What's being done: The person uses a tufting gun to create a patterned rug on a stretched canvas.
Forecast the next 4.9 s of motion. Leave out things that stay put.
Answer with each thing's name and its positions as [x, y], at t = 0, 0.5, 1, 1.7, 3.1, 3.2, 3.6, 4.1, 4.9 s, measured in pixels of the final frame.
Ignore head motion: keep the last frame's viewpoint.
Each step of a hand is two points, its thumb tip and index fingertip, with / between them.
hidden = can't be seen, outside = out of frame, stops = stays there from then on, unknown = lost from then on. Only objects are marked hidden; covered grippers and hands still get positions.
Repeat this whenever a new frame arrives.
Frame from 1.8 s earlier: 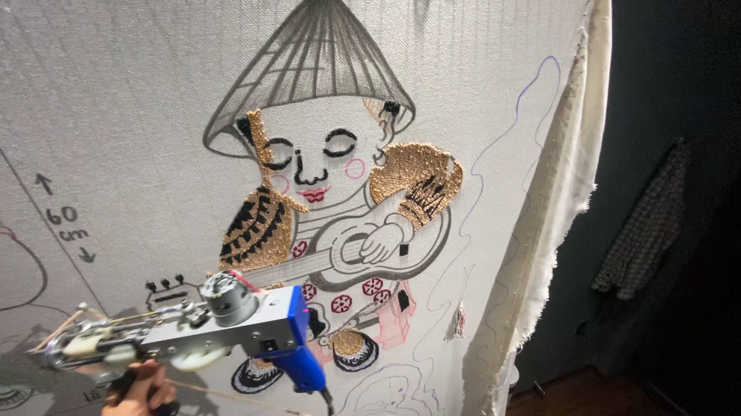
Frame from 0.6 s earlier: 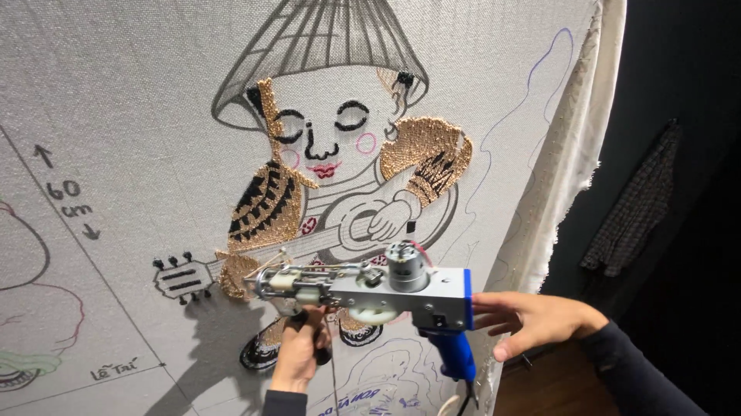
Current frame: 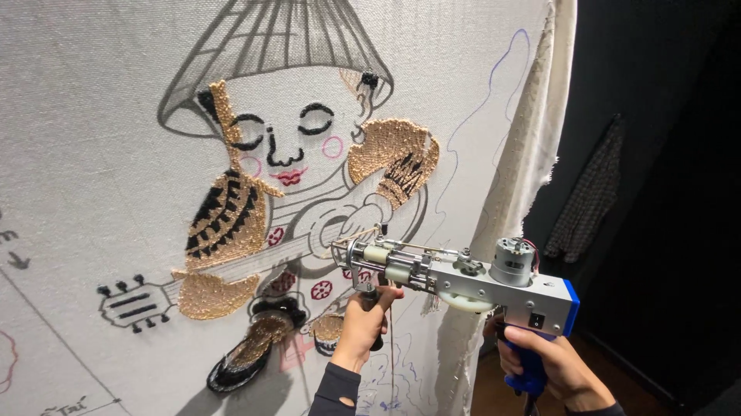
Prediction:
silver and blue tufting gun: [469, 287] [525, 274] [555, 226] [539, 215] [494, 224] [492, 224] [490, 227] [489, 225] [491, 219]
beige yarn strand: [390, 347] [418, 311] [450, 261] [445, 256] [428, 233] [430, 234] [433, 235] [431, 236] [424, 232]
left hand: [392, 289]/[399, 295] [438, 259]/[442, 265] [469, 207]/[471, 217] [462, 205]/[465, 214] [422, 201]/[416, 201] [420, 199]/[414, 201] [417, 200]/[412, 201] [417, 199]/[412, 201] [419, 195]/[413, 199]
right hand: [511, 330]/[498, 334] [547, 316]/[529, 316] [565, 266]/[545, 271] [547, 249]/[534, 258] [486, 253]/[479, 260] [485, 255]/[475, 262] [483, 255]/[474, 266] [482, 251]/[470, 262] [481, 246]/[471, 259]

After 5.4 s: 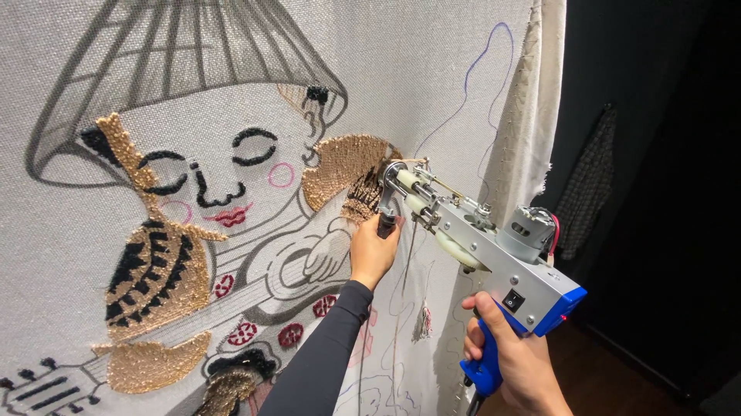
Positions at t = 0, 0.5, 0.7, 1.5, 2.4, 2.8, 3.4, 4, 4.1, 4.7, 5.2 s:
silver and blue tufting gun: [490, 254] [488, 251] [489, 249] [495, 243] [549, 262] [558, 268] [553, 271] [561, 276] [559, 277] stops
beige yarn strand: [408, 266] [416, 263] [406, 264] [418, 260] [443, 276] [444, 279] [458, 277] [464, 279] [465, 279] [466, 279] [465, 285]
left hand: [402, 220]/[395, 225] [401, 216]/[393, 224] [401, 214]/[392, 223] [405, 207]/[397, 212] [448, 232]/[454, 232] [455, 246]/[455, 246] [405, 190]/[393, 184] [392, 180]/[387, 179] [397, 184]/[388, 180] [388, 180]/[383, 179] [399, 181]/[394, 178]
right hand: [479, 298]/[467, 307] [477, 295]/[466, 304] [478, 292]/[470, 305] [484, 288]/[477, 302] [554, 318]/[522, 310] [568, 327]/[535, 317] [563, 324]/[534, 321] [574, 328]/[543, 325] [570, 329]/[542, 326] stops

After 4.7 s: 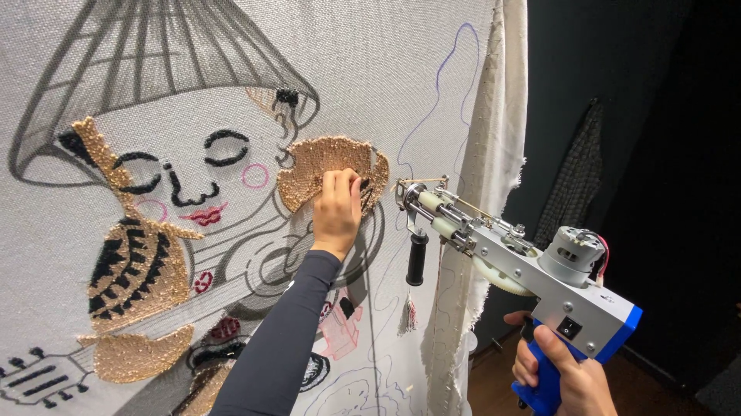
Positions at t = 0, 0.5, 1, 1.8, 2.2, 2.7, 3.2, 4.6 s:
silver and blue tufting gun: [528, 275] [525, 276] [522, 269] [501, 261] [474, 253] [464, 247] [458, 251] [457, 243]
beige yarn strand: [439, 277] [437, 284] [435, 277] [415, 283] [405, 274] [398, 266] [395, 270] [395, 255]
left hand: [360, 181]/[356, 180] [372, 182]/[367, 179] [385, 216]/[377, 224] [419, 247]/[406, 247] [402, 236]/[400, 241] [392, 231]/[378, 239] [382, 223]/[372, 234] [378, 207]/[369, 223]
right hand: [535, 324]/[513, 325] [535, 325]/[512, 328] [535, 322]/[509, 321] [510, 307]/[489, 311] [475, 299]/[464, 297] [454, 294]/[444, 293] [444, 295]/[445, 307] [441, 285]/[447, 304]

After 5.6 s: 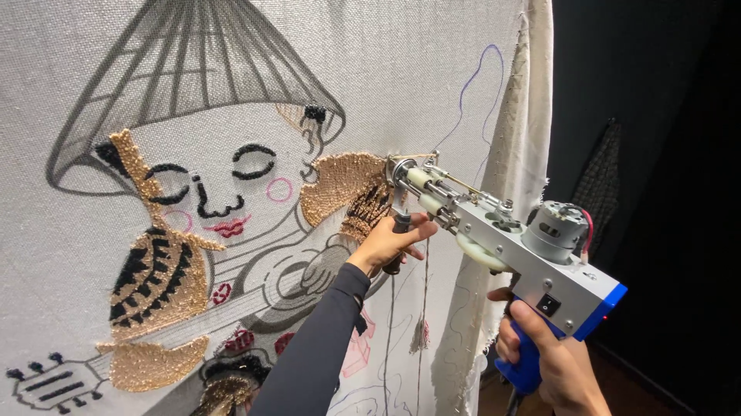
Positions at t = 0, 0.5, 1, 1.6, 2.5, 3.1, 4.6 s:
silver and blue tufting gun: [512, 252] [551, 273] [529, 268] [502, 252] [483, 246] [486, 238] [568, 279]
beige yarn strand: [426, 272] [449, 281] [439, 291] [427, 279] [430, 269] [433, 260] [470, 183]
left hand: [427, 227]/[426, 221] [454, 249]/[454, 249] [444, 257]/[445, 261] [433, 241]/[433, 244] [413, 222]/[411, 225] [412, 212]/[413, 218] [425, 199]/[410, 194]
right hand: [513, 305]/[494, 301] [563, 328]/[531, 318] [543, 318]/[516, 319] [510, 297]/[491, 298] [481, 287]/[473, 299] [482, 277]/[476, 290] [590, 335]/[545, 327]

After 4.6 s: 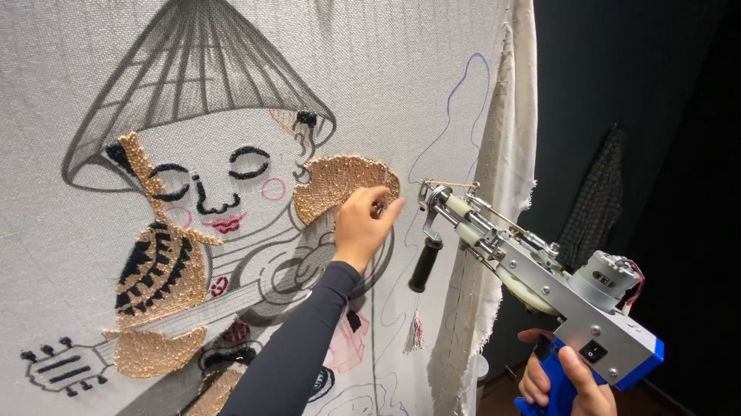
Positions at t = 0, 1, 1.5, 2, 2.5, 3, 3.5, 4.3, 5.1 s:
silver and blue tufting gun: [550, 289] [541, 300] [535, 305] [536, 307] [535, 305] [533, 305] [518, 278] [511, 267] [458, 260]
beige yarn strand: [454, 188] [448, 200] [444, 203] [444, 205] [442, 205] [440, 206] [432, 295] [419, 290] [401, 275]
left hand: [405, 205]/[392, 198] [382, 194]/[377, 192] [385, 197]/[376, 192] [378, 191]/[371, 190] [381, 194]/[376, 193] [378, 203]/[376, 198] [432, 262]/[424, 245] [429, 256]/[427, 257] [403, 235]/[398, 238]
right hand: [569, 347]/[527, 337] [556, 356]/[520, 349] [547, 357]/[514, 350] [548, 362]/[515, 354] [547, 361]/[516, 354] [545, 361]/[515, 355] [536, 330]/[505, 329] [523, 316]/[493, 318] [451, 309]/[459, 317]

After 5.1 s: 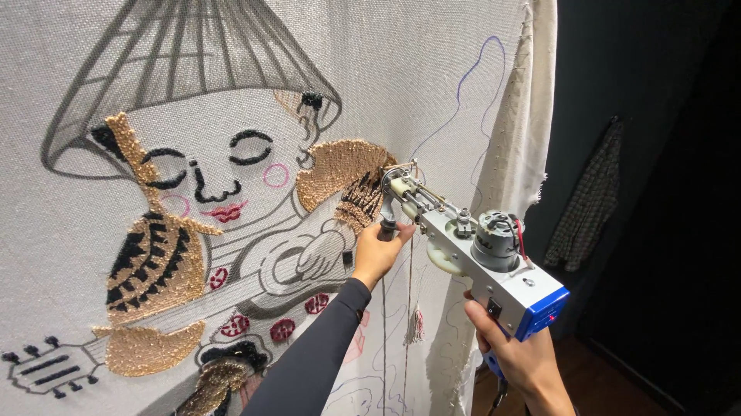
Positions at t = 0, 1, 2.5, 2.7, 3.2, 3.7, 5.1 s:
silver and blue tufting gun: [472, 257] [481, 246] [546, 266] [552, 268] [538, 264] [519, 254] [482, 249]
beige yarn strand: [410, 272] [420, 267] [446, 272] [449, 274] [436, 285] [429, 282] [412, 265]
left hand: [413, 230]/[406, 233] [408, 216]/[400, 219] [445, 235]/[451, 235] [451, 238]/[455, 235] [443, 252]/[445, 254] [436, 248]/[436, 249] [418, 220]/[412, 220]
right hand: [469, 308]/[476, 316] [476, 289]/[468, 303] [559, 324]/[520, 316] [567, 327]/[528, 320] [557, 316]/[518, 316] [540, 302]/[503, 305] [478, 290]/[472, 301]

